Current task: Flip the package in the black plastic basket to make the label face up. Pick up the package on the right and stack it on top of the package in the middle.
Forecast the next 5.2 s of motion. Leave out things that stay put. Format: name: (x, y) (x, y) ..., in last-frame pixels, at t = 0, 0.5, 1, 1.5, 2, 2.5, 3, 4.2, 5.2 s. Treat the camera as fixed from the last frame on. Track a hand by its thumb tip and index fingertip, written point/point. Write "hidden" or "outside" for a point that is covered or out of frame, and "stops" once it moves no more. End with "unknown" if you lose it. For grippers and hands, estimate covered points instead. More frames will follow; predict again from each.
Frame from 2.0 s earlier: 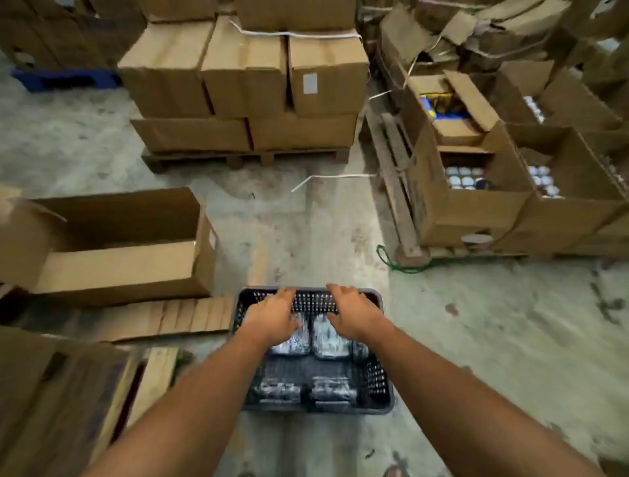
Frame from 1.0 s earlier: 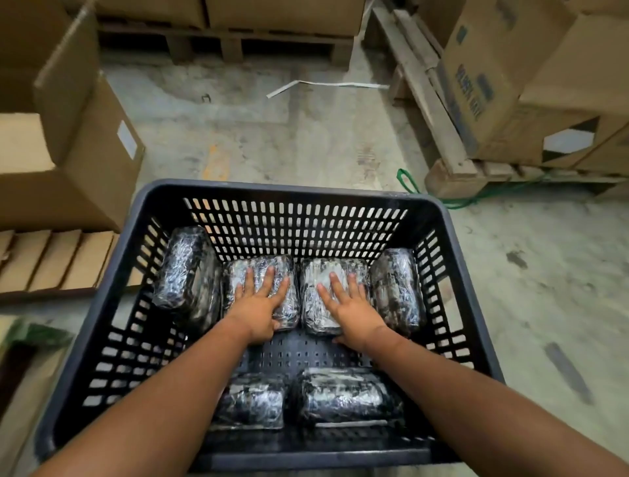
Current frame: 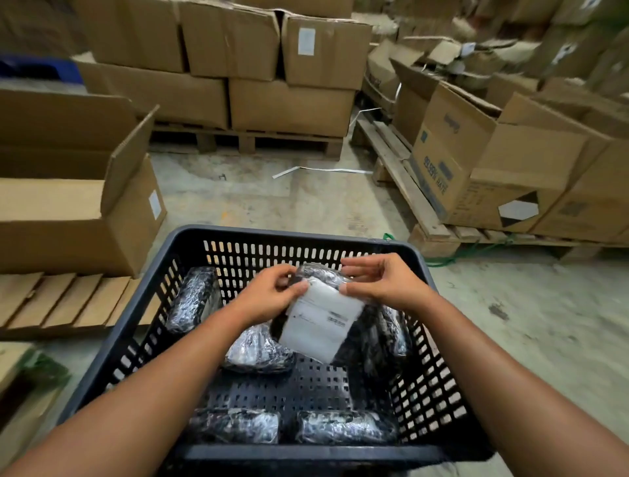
black wrapped package with white label: (324, 315) (324, 297) (326, 327) (332, 335) (332, 341) (327, 374) stops
black wrapped package with white label: (390, 334) (390, 334) (390, 334) (390, 334) (377, 332) (370, 328) (370, 282) (339, 315) (329, 329)
left hand: (308, 285)/(307, 277) (309, 281)/(298, 236) (313, 370)/(308, 286) (326, 373)/(315, 302) (318, 380)/(310, 312) (321, 380)/(318, 312) (380, 341)/(362, 252) (333, 345)/(319, 271) (311, 368)/(318, 304)
right hand: (340, 293)/(339, 263) (348, 292)/(357, 248) (328, 336)/(344, 279) (341, 348)/(338, 308) (370, 320)/(386, 305) (359, 322)/(372, 285) (368, 256)/(383, 240) (344, 340)/(354, 274) (341, 368)/(333, 308)

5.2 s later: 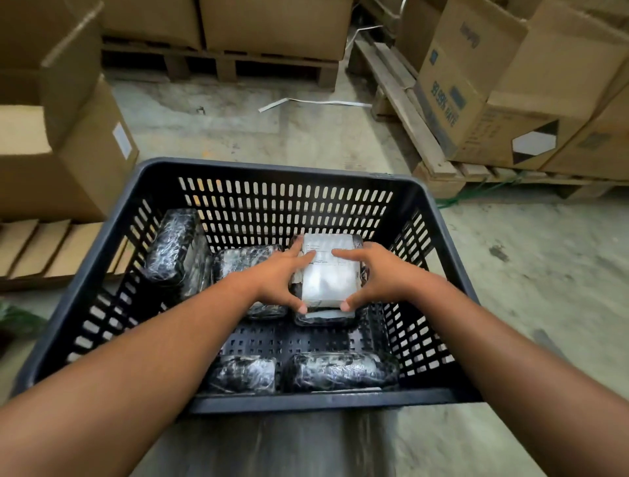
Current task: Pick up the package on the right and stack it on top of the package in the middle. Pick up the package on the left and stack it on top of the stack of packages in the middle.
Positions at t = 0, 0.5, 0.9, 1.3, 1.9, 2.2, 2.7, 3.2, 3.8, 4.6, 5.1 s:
black wrapped package with white label: (328, 272) (332, 271) (329, 299) stops
black wrapped package with white label: (340, 372) (336, 355) (332, 331) (358, 256) (332, 237) (329, 243) (331, 252) stops
black wrapped package with white label: (246, 272) (246, 272) (246, 272) (246, 272) (246, 272) (246, 272) (246, 272) (246, 272) (246, 272) (196, 274) (189, 248)
black wrapped package with white label: (178, 254) (178, 254) (178, 254) (178, 254) (178, 254) (178, 254) (178, 254) (178, 254) (174, 264) (163, 262) (164, 266)
left hand: (308, 312)/(314, 247) (302, 312)/(313, 248) (295, 285)/(317, 252) (324, 264)/(334, 187) (297, 237)/(303, 196) (310, 253)/(298, 206) (320, 293)/(299, 216) (324, 293)/(301, 219) (194, 291)/(199, 214) (165, 279)/(191, 218) (196, 273)/(204, 219)
right hand: (340, 311)/(331, 251) (362, 358)/(338, 325) (358, 324)/(333, 288) (394, 239)/(374, 200) (351, 272)/(348, 203) (340, 284)/(342, 205) (347, 289)/(346, 216) (346, 293)/(348, 220) (235, 310)/(221, 264) (243, 299)/(218, 292) (255, 241)/(242, 206)

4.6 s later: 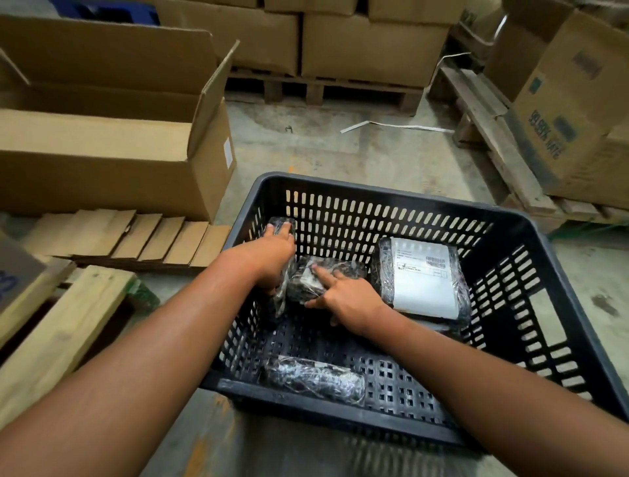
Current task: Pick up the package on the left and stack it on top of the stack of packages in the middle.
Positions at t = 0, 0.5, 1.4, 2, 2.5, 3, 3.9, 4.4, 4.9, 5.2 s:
black wrapped package with white label: (324, 281) (342, 262) (345, 247) (334, 296) (342, 287) (349, 309) stops
black wrapped package with white label: (281, 266) (288, 270) (298, 256) (298, 256) (298, 256) (298, 256) (281, 257) (335, 263) (400, 233) (374, 238)
left hand: (265, 280)/(292, 228) (293, 279)/(303, 230) (316, 258)/(317, 194) (317, 332)/(315, 277) (298, 303)/(320, 272) (317, 282)/(325, 243) (258, 245)/(259, 180) (268, 248)/(260, 181) (352, 211)/(353, 164) (331, 227)/(326, 190)
right hand: (326, 309)/(303, 300) (355, 257)/(342, 223) (342, 307)/(360, 206) (339, 337)/(356, 295) (359, 323)/(370, 298) (348, 315)/(356, 300) (273, 284)/(286, 238) (346, 242)/(348, 212) (419, 207)/(401, 208) (359, 241)/(392, 193)

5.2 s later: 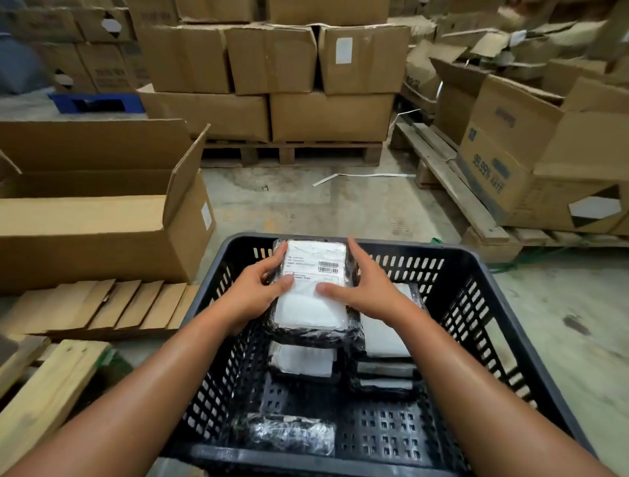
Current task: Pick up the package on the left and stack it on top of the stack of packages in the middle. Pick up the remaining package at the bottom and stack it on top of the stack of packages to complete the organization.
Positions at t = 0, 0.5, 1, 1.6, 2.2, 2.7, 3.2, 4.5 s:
black wrapped package with white label: (312, 290) (307, 312) (307, 319) (306, 326) (306, 343) stops
black wrapped package with white label: (288, 434) (288, 434) (288, 434) (288, 434) (288, 434) (291, 420) (300, 407) (311, 317)
left hand: (292, 278)/(286, 245) (288, 324)/(276, 273) (289, 328)/(283, 275) (290, 381)/(286, 298) (280, 360)/(293, 321) (257, 437)/(286, 384) (274, 399)/(301, 348) (311, 351)/(284, 272)
right hand: (318, 289)/(347, 241) (303, 340)/(323, 267) (301, 332)/(325, 277) (310, 376)/(328, 301) (328, 352)/(319, 326) (318, 420)/(302, 396) (325, 390)/(313, 379) (324, 363)/(326, 273)

